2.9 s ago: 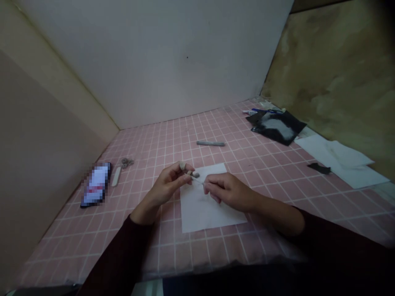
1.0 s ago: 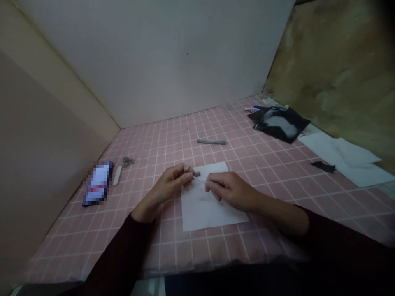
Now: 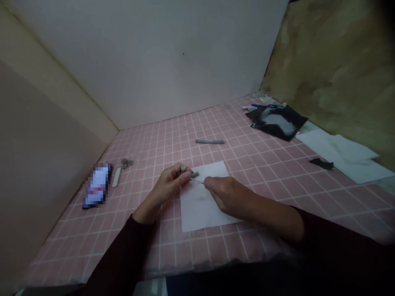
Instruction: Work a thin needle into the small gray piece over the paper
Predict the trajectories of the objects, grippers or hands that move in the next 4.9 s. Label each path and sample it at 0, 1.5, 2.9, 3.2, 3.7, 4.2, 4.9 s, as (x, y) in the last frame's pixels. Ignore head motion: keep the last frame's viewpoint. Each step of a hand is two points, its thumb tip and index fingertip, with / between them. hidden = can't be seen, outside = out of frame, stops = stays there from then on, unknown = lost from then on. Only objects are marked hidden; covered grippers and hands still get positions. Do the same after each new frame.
small gray piece: (184, 169) (180, 166) (176, 164) stops
left hand: (191, 173)/(190, 176) (189, 176)/(189, 167) stops
right hand: (208, 190)/(210, 196) (205, 184)/(206, 193) (203, 183)/(207, 192) stops

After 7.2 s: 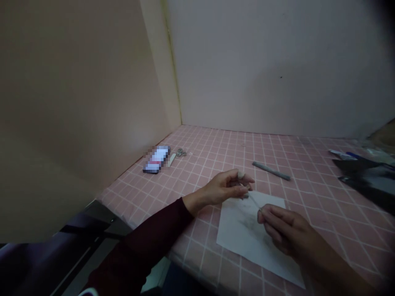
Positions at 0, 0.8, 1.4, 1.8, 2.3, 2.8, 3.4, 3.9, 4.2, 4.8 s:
left hand: (253, 191)/(253, 183) (253, 193)/(250, 186) (254, 192)/(250, 185) (254, 194)/(251, 187) (252, 190)/(250, 183) (250, 189)/(250, 182) (249, 188)/(248, 182) (243, 177)/(244, 175) (251, 190)/(251, 185) (252, 197)/(253, 190)
right hand: (260, 210)/(262, 224) (258, 216)/(261, 226) (261, 212)/(262, 223) (259, 216)/(262, 227) (260, 213)/(261, 225) (262, 211)/(261, 223) (260, 216)/(261, 227) (268, 209)/(264, 220) (267, 211)/(264, 220) (271, 210)/(270, 222)

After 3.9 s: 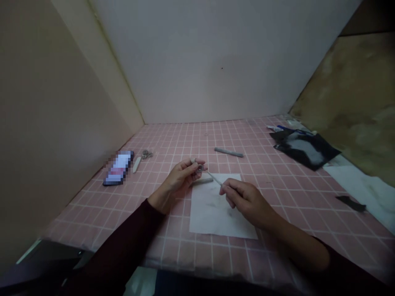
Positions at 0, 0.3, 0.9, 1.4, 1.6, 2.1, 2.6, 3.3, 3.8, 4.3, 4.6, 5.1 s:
small gray piece: (194, 163) (201, 168) (202, 169) (201, 169) (202, 169) (203, 171) (203, 170) (202, 171) (203, 171) stops
thin metal needle tool: (215, 179) (217, 182) (218, 182) (217, 183) (216, 185) (217, 185) (216, 183) (214, 187) (216, 185) (216, 184) (214, 187) (213, 189)
left hand: (200, 165)/(203, 163) (208, 175)/(209, 171) (209, 180)/(210, 174) (208, 181)/(209, 175) (209, 181)/(210, 176) (209, 182)/(211, 178) (210, 182)/(210, 177) (209, 180)/(209, 178) (209, 182)/(210, 178) (209, 182)/(210, 178) (209, 180)/(208, 179) (209, 180)/(210, 182)
right hand: (224, 187)/(222, 197) (223, 189)/(222, 197) (224, 187)/(225, 197) (222, 189)/(223, 199) (221, 190)/(223, 200) (222, 188)/(224, 198) (221, 187)/(223, 197) (219, 193)/(221, 202) (220, 190)/(221, 199) (221, 189)/(222, 199) (219, 194)/(222, 203) (219, 197)/(223, 204)

